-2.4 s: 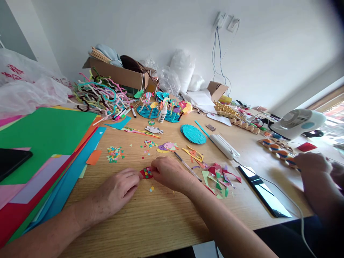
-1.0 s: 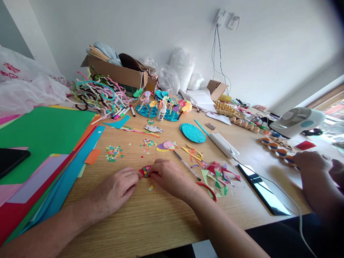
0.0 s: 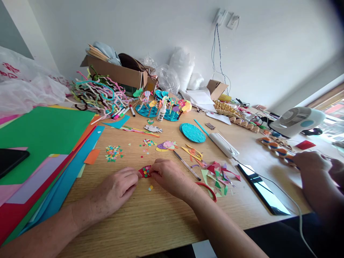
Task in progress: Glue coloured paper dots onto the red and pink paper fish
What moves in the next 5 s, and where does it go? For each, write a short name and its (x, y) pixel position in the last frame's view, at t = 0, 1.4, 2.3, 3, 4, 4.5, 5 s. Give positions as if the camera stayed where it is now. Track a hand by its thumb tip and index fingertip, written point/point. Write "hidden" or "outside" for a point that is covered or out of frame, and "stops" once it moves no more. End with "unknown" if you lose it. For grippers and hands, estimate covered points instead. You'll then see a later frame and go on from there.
left hand: (133, 182)/(137, 191) (149, 171)/(148, 174) (132, 173)/(141, 178) stops
right hand: (154, 173)/(147, 175) (157, 172)/(154, 175) (155, 173)/(153, 176) (155, 172)/(154, 174) (155, 172)/(151, 174) (156, 186)/(150, 189) (180, 178)/(175, 180)

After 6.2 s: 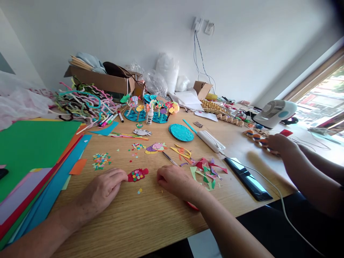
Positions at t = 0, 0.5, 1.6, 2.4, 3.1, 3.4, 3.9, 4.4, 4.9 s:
left hand: (117, 179)/(128, 182) (118, 179)/(128, 182) (147, 177)/(147, 176) (148, 171)/(144, 173) (147, 169)/(145, 173) (148, 170)/(146, 172) (119, 178)/(131, 181) (119, 181)/(133, 182) (121, 181)/(132, 185)
right hand: (163, 180)/(160, 184) (164, 176)/(159, 178) (147, 179)/(148, 176) (147, 174)/(145, 177) (147, 173)/(144, 176) (148, 172)/(145, 177) (149, 170)/(147, 172) (144, 173)/(141, 175) (142, 173)/(141, 175)

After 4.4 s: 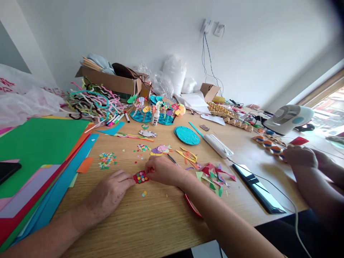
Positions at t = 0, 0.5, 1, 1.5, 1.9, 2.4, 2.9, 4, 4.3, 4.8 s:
left hand: (124, 182)/(138, 184) (126, 182)/(136, 187) (126, 182)/(136, 187) (125, 183)/(136, 188) (125, 183)/(136, 187) (125, 182)/(137, 186) (125, 182)/(137, 186) (133, 185)/(141, 191) (144, 188)/(143, 200) (141, 192)/(144, 199)
right hand: (149, 175)/(146, 177) (147, 175)/(146, 177) (148, 174)/(146, 174) (146, 175)/(144, 177) (146, 175)/(143, 177) (146, 175)/(143, 176) (149, 173)/(145, 175) (159, 152)/(157, 155) stops

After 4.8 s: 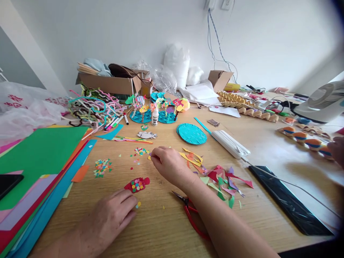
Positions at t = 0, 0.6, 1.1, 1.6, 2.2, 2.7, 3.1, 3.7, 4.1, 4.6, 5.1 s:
red paper fish with coloured dots: (137, 185) (134, 185) (132, 186) (132, 186) (128, 188) (128, 188) (128, 188) (128, 188) (128, 188) (128, 189) (124, 189)
yellow paper dot: (139, 204) hidden hidden hidden hidden hidden hidden (134, 189) hidden hidden hidden
light blue paper dot: (137, 206) (137, 206) (137, 206) (137, 206) (136, 200) (131, 194) (132, 191) hidden hidden hidden hidden
left hand: (132, 204)/(137, 211) (125, 185)/(130, 189) (124, 185)/(131, 188) (124, 186)/(131, 190) (134, 201)/(136, 203) (137, 197)/(132, 204) (135, 194)/(130, 203) (139, 189)/(131, 198) (129, 187)/(129, 194) (119, 196)/(129, 199) (118, 196)/(126, 202)
right hand: (154, 157)/(151, 161) (142, 200)/(140, 204) (142, 201)/(141, 205) (142, 203)/(142, 206) (141, 198)/(138, 203) (136, 194)/(133, 196) (135, 193)/(136, 193) (140, 188)/(138, 191) (142, 183)/(139, 186) (145, 179)/(143, 181) (142, 180)/(142, 182)

